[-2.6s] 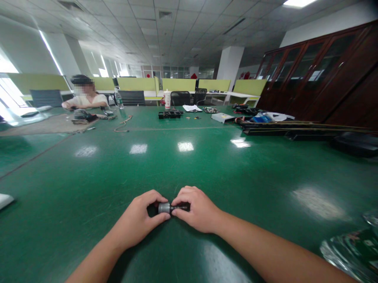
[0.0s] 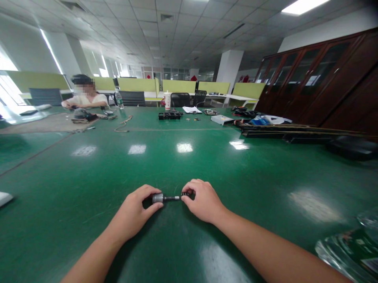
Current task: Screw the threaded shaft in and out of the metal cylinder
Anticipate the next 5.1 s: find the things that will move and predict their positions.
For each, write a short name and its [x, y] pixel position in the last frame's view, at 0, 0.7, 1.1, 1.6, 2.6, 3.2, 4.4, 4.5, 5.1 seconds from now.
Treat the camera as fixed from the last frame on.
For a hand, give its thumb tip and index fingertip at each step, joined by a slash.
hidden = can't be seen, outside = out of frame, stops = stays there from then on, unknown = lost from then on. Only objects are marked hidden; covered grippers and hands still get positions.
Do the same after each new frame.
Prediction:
silver cylinder with black shaft: [158, 198] [162, 205] [162, 204] [164, 207] [165, 205] [163, 203] [155, 197] [155, 197] [158, 199]
black threaded tube cap: [188, 195] [183, 202] [183, 204] [181, 207] [182, 207] [182, 205] [188, 194] [188, 194] [186, 198]
left hand: [161, 203]/[162, 196] [163, 210]/[167, 202] [165, 207]/[166, 203] [166, 213]/[167, 205] [167, 210]/[169, 203] [166, 209]/[167, 202] [160, 201]/[159, 196] [159, 201]/[160, 196] [162, 204]/[163, 199]
right hand: [184, 198]/[183, 196] [178, 207]/[171, 200] [177, 206]/[171, 205] [173, 215]/[171, 208] [174, 213]/[173, 208] [177, 209]/[175, 206] [185, 197]/[182, 195] [184, 197]/[181, 195] [180, 202]/[176, 199]

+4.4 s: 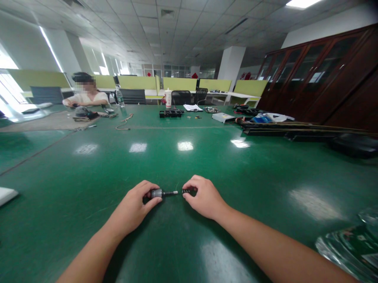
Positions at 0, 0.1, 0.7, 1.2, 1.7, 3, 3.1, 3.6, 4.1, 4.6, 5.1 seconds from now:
silver cylinder with black shaft: [157, 193] [156, 193] [159, 195] [164, 200] [165, 202] [165, 201] [164, 201] [163, 200] [162, 198] [160, 197] [156, 194]
black threaded tube cap: [189, 191] [189, 191] [186, 195] [184, 200] [183, 201] [183, 202] [183, 202] [184, 201] [185, 199] [186, 197] [187, 193]
left hand: [161, 198]/[160, 193] [161, 198]/[161, 193] [163, 201]/[164, 196] [167, 204]/[168, 199] [168, 208]/[167, 201] [168, 206]/[167, 202] [168, 206]/[167, 201] [166, 205]/[166, 199] [165, 202]/[166, 197] [163, 200]/[164, 195] [160, 198]/[160, 192]
right hand: [186, 194]/[183, 192] [185, 194]/[182, 192] [180, 199]/[177, 196] [176, 203]/[174, 202] [174, 204]/[171, 203] [177, 208]/[175, 205] [176, 209]/[176, 205] [176, 206]/[177, 203] [178, 204]/[177, 201] [180, 201]/[179, 199] [181, 198]/[180, 195]

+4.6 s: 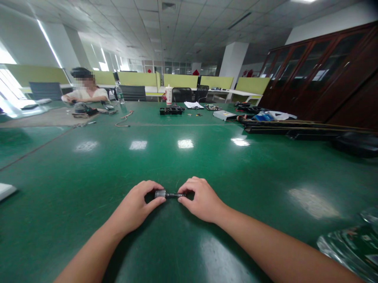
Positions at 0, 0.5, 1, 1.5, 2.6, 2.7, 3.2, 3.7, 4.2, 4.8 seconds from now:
silver cylinder with black shaft: [160, 194] [156, 191] [165, 199] [164, 200] [165, 201] [164, 201] [164, 200] [163, 199] [160, 196] [158, 195]
left hand: [163, 197]/[164, 192] [160, 195]/[160, 189] [166, 204]/[167, 196] [168, 204]/[168, 199] [168, 208]/[166, 202] [168, 207]/[165, 202] [168, 207]/[166, 201] [167, 204]/[167, 199] [164, 201]/[164, 196] [162, 200]/[162, 195]
right hand: [180, 199]/[179, 197] [181, 195]/[180, 193] [178, 202]/[172, 194] [176, 202]/[173, 200] [175, 207]/[172, 202] [175, 206]/[172, 202] [177, 205]/[173, 202] [180, 203]/[177, 201] [181, 200]/[178, 199] [184, 194]/[181, 193]

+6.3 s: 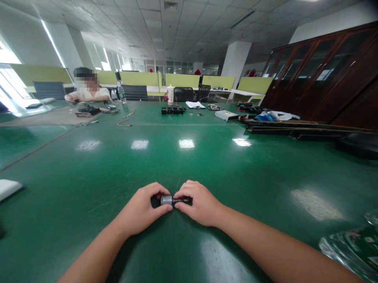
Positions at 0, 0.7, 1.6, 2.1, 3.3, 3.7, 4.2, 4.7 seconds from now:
silver cylinder with black shaft: [167, 200] [166, 200] [161, 195] [159, 192] [166, 201] stops
black threaded tube cap: [184, 200] [185, 199] [188, 194] [190, 189] [184, 202] stops
left hand: [170, 206]/[171, 199] [169, 205]/[169, 199] [166, 199]/[166, 194] [163, 196]/[163, 191] [169, 209]/[171, 200] stops
right hand: [175, 206]/[173, 202] [178, 204]/[176, 201] [182, 198]/[179, 196] [186, 193]/[182, 191] [175, 208]/[173, 202] [176, 207]/[174, 203] [178, 206]/[176, 204] [179, 206]/[177, 204]

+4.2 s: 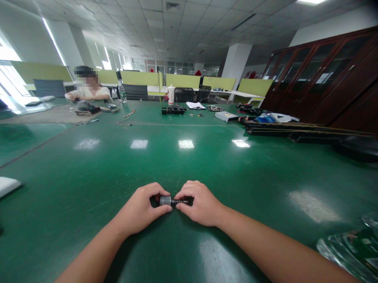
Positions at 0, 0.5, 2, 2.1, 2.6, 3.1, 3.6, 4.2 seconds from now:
silver cylinder with black shaft: [165, 200] [166, 200] [160, 195] [159, 194] [159, 194] [165, 202] [166, 199] [166, 198]
black threaded tube cap: [184, 201] [185, 201] [191, 189] [192, 188] [189, 191] [184, 200] stops
left hand: [170, 207]/[170, 201] [170, 207]/[170, 201] [165, 200]/[164, 194] [165, 198]/[163, 193] [165, 199]/[163, 193] [170, 208]/[171, 200] [169, 207]/[168, 201] [170, 205]/[168, 199]
right hand: [177, 206]/[175, 204] [179, 206]/[176, 204] [189, 192]/[186, 191] [190, 191]/[187, 191] [187, 194]/[183, 192] [176, 204]/[173, 200] stops

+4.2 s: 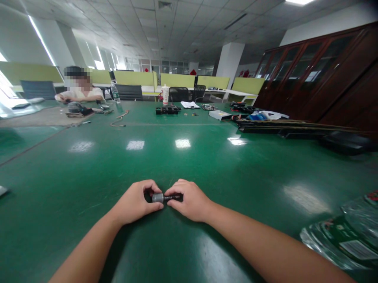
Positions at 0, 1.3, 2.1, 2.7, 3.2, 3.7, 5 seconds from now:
black threaded tube cap: [175, 197] [176, 200] [176, 198] [178, 196] [182, 191] [181, 192] [177, 196]
left hand: [162, 205]/[160, 199] [162, 207]/[159, 201] [160, 206]/[159, 200] [159, 203]/[158, 196] [157, 200]/[156, 193] [156, 199]/[156, 193] [163, 205]/[164, 198]
right hand: [169, 204]/[164, 198] [170, 205]/[168, 201] [169, 204]/[169, 200] [172, 201]/[172, 199] [177, 195]/[177, 193] [176, 196]/[176, 193] [169, 202]/[166, 198]

